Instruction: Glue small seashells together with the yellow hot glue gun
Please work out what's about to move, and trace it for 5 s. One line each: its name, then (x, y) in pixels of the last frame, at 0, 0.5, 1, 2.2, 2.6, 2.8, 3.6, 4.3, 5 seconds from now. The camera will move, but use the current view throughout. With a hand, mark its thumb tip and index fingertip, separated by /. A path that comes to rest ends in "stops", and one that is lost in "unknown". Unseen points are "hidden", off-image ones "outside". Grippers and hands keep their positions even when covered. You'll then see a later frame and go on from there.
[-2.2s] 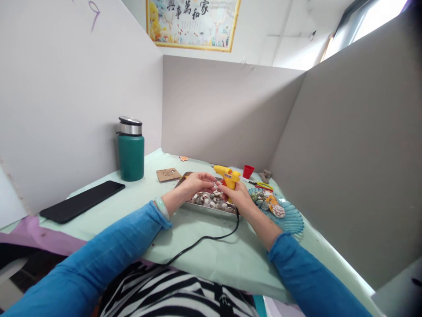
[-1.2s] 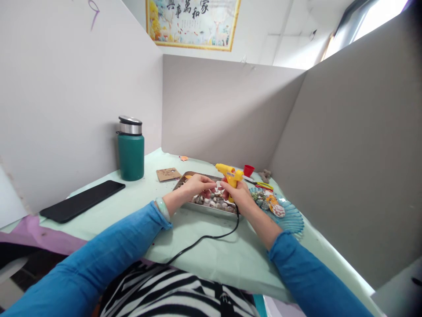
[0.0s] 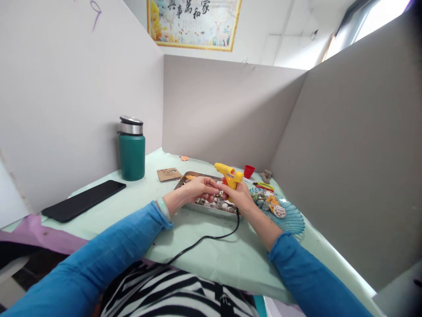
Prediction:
small white seashell: (218, 187) (209, 182) (210, 178) (209, 177) stops
left hand: (220, 192)/(217, 189) (213, 183)/(211, 182) (210, 180)/(211, 178) (210, 178)/(209, 175) stops
right hand: (220, 184)/(222, 182) (228, 179)/(226, 186) (228, 182)/(225, 190) stops

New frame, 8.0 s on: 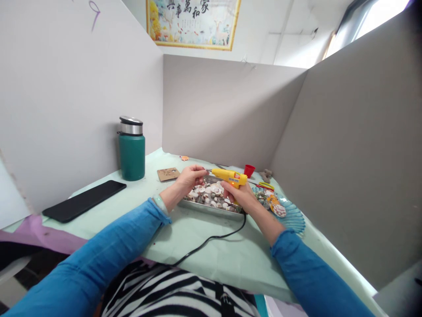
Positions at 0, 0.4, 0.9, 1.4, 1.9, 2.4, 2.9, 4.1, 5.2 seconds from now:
small white seashell: (206, 172) (206, 172) (206, 172) (206, 172) (206, 172) (207, 173) (207, 173) (207, 174) (197, 172)
left hand: (209, 173)/(205, 172) (209, 173)/(205, 172) (209, 174)/(205, 172) (209, 173)/(205, 171) (209, 173)/(204, 172) (209, 174)/(205, 172) (209, 174)/(205, 173) (211, 176)/(206, 174) (196, 177)/(198, 178)

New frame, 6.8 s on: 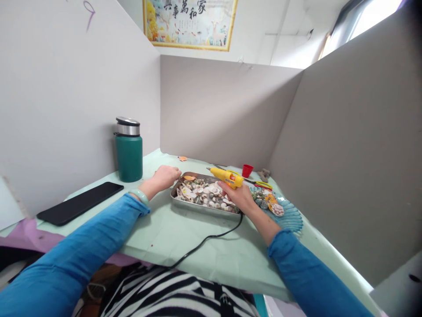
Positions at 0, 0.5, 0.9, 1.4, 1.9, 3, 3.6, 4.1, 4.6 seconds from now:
small white seashell: (181, 173) (178, 175) (197, 173) (197, 177) stops
left hand: (176, 177)/(175, 179) (177, 176)/(177, 176) (198, 175)/(198, 172) (197, 178)/(198, 175) stops

